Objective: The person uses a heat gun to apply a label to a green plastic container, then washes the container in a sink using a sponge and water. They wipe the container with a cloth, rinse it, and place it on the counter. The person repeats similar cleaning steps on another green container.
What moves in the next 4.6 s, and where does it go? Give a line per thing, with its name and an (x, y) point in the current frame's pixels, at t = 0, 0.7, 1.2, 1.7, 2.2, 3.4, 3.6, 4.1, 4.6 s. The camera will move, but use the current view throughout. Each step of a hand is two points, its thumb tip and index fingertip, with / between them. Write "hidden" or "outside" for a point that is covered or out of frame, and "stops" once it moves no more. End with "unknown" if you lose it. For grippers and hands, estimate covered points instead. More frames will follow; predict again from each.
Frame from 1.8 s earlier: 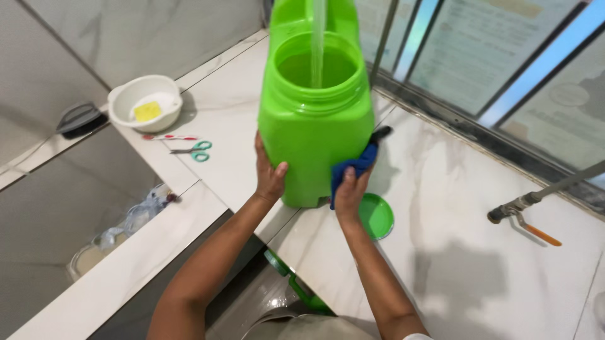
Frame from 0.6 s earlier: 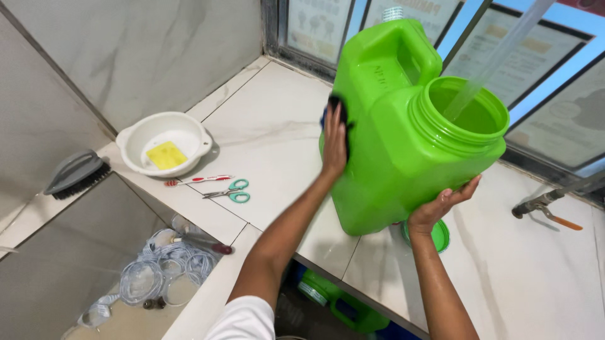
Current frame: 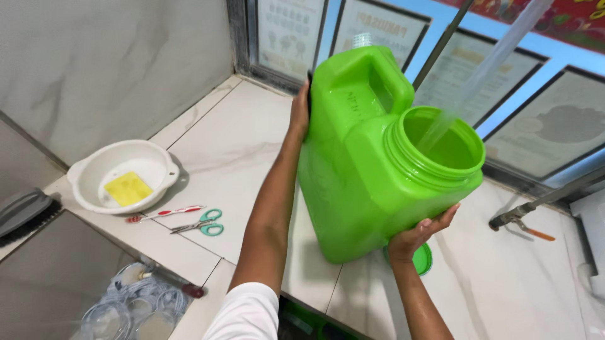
large green plastic jug with spigot: (378, 159) (273, 187) stops
blue and black cloth: (310, 85) (209, 217) (11, 295) outside (19, 287) (4, 270) (8, 271) outside (31, 298)
left hand: (308, 69)/(326, 78) (193, 217)/(220, 212) outside outside outside outside outside/(12, 253) (10, 292)/(14, 289) (85, 300)/(82, 309)
right hand: (427, 221)/(455, 204) (207, 229)/(215, 219) outside outside outside outside outside outside outside/(13, 313)

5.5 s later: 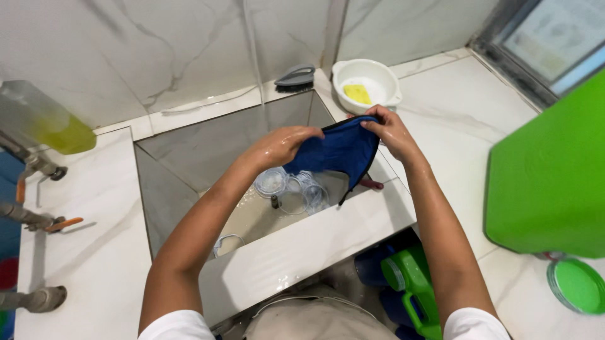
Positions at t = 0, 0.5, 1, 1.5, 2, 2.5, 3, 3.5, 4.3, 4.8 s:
large green plastic jug with spigot: (553, 175) (553, 175) (553, 175) outside outside outside outside outside stops
blue and black cloth: (338, 151) (376, 153) (579, 269) outside outside outside outside outside outside (591, 309)
round green screw lid: (578, 285) (578, 285) (578, 285) (578, 285) (578, 285) (578, 285) (578, 285) (578, 285) outside outside
left hand: (301, 143)/(314, 135) (382, 144)/(384, 113) (490, 196)/(485, 194) (580, 219)/(576, 173) (558, 226)/(534, 174) (546, 227)/(515, 175) (549, 224)/(533, 179) (565, 339)/(588, 299) outside/(579, 288) outside
right hand: (364, 125)/(365, 121) (419, 159)/(403, 152) outside (576, 251)/outside outside/(601, 195) outside outside outside (599, 229)/outside (557, 294)/(559, 273)

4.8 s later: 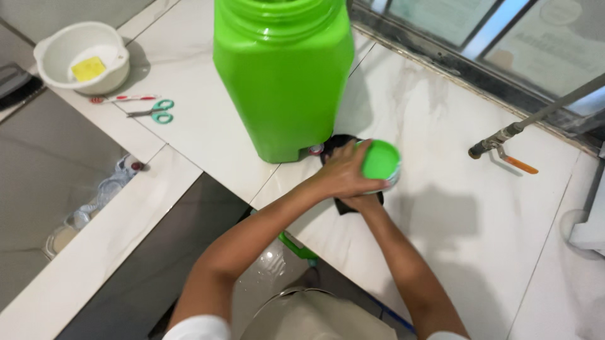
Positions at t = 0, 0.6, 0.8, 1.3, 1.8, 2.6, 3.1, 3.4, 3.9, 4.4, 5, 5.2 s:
blue and black cloth: (348, 175) (242, 167) (211, 126) (167, 140) stops
round green screw lid: (379, 164) (393, 165) stops
green plastic jug with green cap: hidden hidden hidden outside outside outside outside outside outside (50, 225) stops
teal-handled scissors: (156, 111) (156, 111) (156, 111) (156, 111) (156, 111) (156, 111) (156, 111) (156, 111) (145, 118) (84, 175) (96, 169) (98, 161)
left hand: (382, 188)/(366, 141) (320, 209)/(321, 178) (176, 236)/(164, 218) (95, 322)/(77, 317) outside outside outside outside outside (72, 226)/(60, 223) (78, 223)/(73, 220) (75, 225)/(73, 222)
right hand: (326, 176)/(325, 155) (233, 174)/(228, 154) (199, 124)/(206, 102) (92, 186)/(84, 168) outside outside outside outside (157, 121)/(164, 115) (90, 165)/(106, 182) (110, 149)/(106, 175) (110, 141)/(109, 166)

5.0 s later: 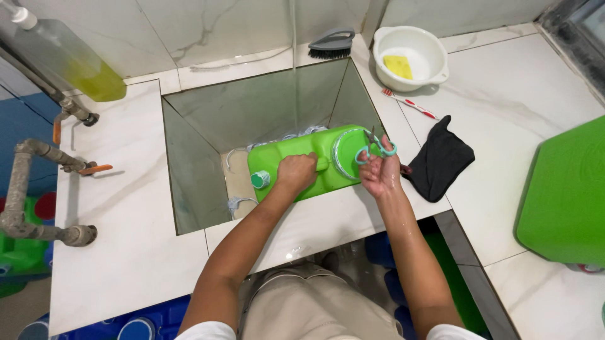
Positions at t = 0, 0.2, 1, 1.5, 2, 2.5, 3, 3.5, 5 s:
green plastic jug with green cap: (310, 164) (310, 163) (310, 164) (313, 166) (314, 166) (313, 165) (305, 157) (312, 139) (303, 144)
teal-handled scissors: (375, 146) (382, 141) (382, 143) (365, 130) (365, 126) (334, 121) (301, 86) (309, 93) (332, 86)
left hand: (310, 170)/(308, 165) (308, 171)/(307, 166) (306, 170)/(305, 167) (308, 172)/(306, 169) (307, 175)/(306, 171) (306, 176)/(304, 171) (302, 160)/(301, 158) (319, 129)/(317, 131) (295, 141)/(292, 137)
right hand: (387, 134)/(369, 152) (393, 129)/(376, 147) (391, 122)/(377, 136) (367, 136)/(370, 124) (367, 134)/(366, 122) (336, 128)/(331, 117) (300, 100)/(302, 90) (317, 104)/(321, 94) (341, 91)/(342, 84)

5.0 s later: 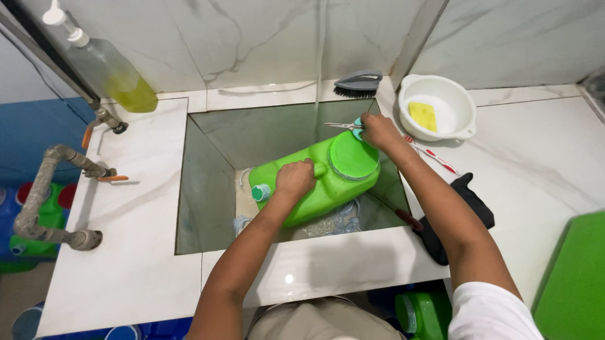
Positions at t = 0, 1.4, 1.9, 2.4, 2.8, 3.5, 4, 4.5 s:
round green screw lid: outside outside outside outside outside outside (570, 337) (594, 322)
green plastic jug with green cap: (315, 179) (316, 176) (335, 194) (340, 216) stops
teal-handled scissors: (352, 127) (418, 164) (436, 170) (440, 185) stops
left hand: (308, 175)/(305, 170) (310, 172)/(305, 168) (340, 208)/(332, 190) (489, 319)/(487, 311) outside outside (574, 319)/outside (597, 299)/outside
right hand: (362, 132)/(363, 124) (407, 162)/(404, 180) (432, 171)/(433, 172) outside outside outside outside outside

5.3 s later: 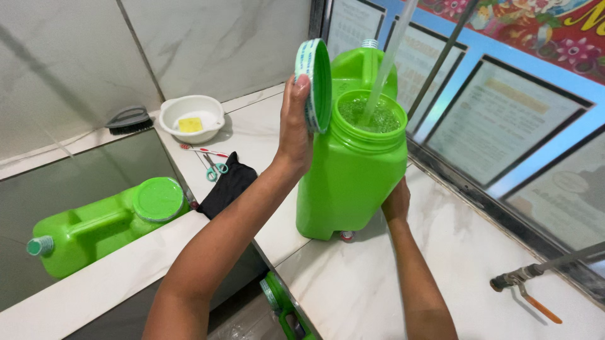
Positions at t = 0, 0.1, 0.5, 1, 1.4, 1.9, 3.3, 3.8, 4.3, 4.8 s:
large green plastic jug with spigot: (352, 151) (352, 151) (352, 151) (352, 151) (352, 151) (352, 151) (352, 151) (348, 169) (340, 160) (301, 269)
round green screw lid: (314, 86) (319, 80) (333, 73) (363, 111) (366, 113) (366, 113) (368, 115) (369, 135) (361, 128) (328, 247)
left hand: (299, 79)/(316, 70) (312, 75)/(319, 63) (332, 76)/(328, 55) (390, 133)/(382, 106) (346, 99)/(342, 73) (342, 86)/(318, 74) (340, 98)/(345, 95) (371, 94)/(382, 80) (375, 92)/(367, 88) (318, 199)/(326, 186)
right hand: (380, 178)/(389, 164) (387, 186)/(396, 170) (390, 194)/(397, 183) (388, 95)/(368, 84) (413, 90)/(394, 99) (413, 83)/(395, 91) (403, 104)/(389, 92) (378, 230)/(363, 224) (370, 239)/(356, 227) outside

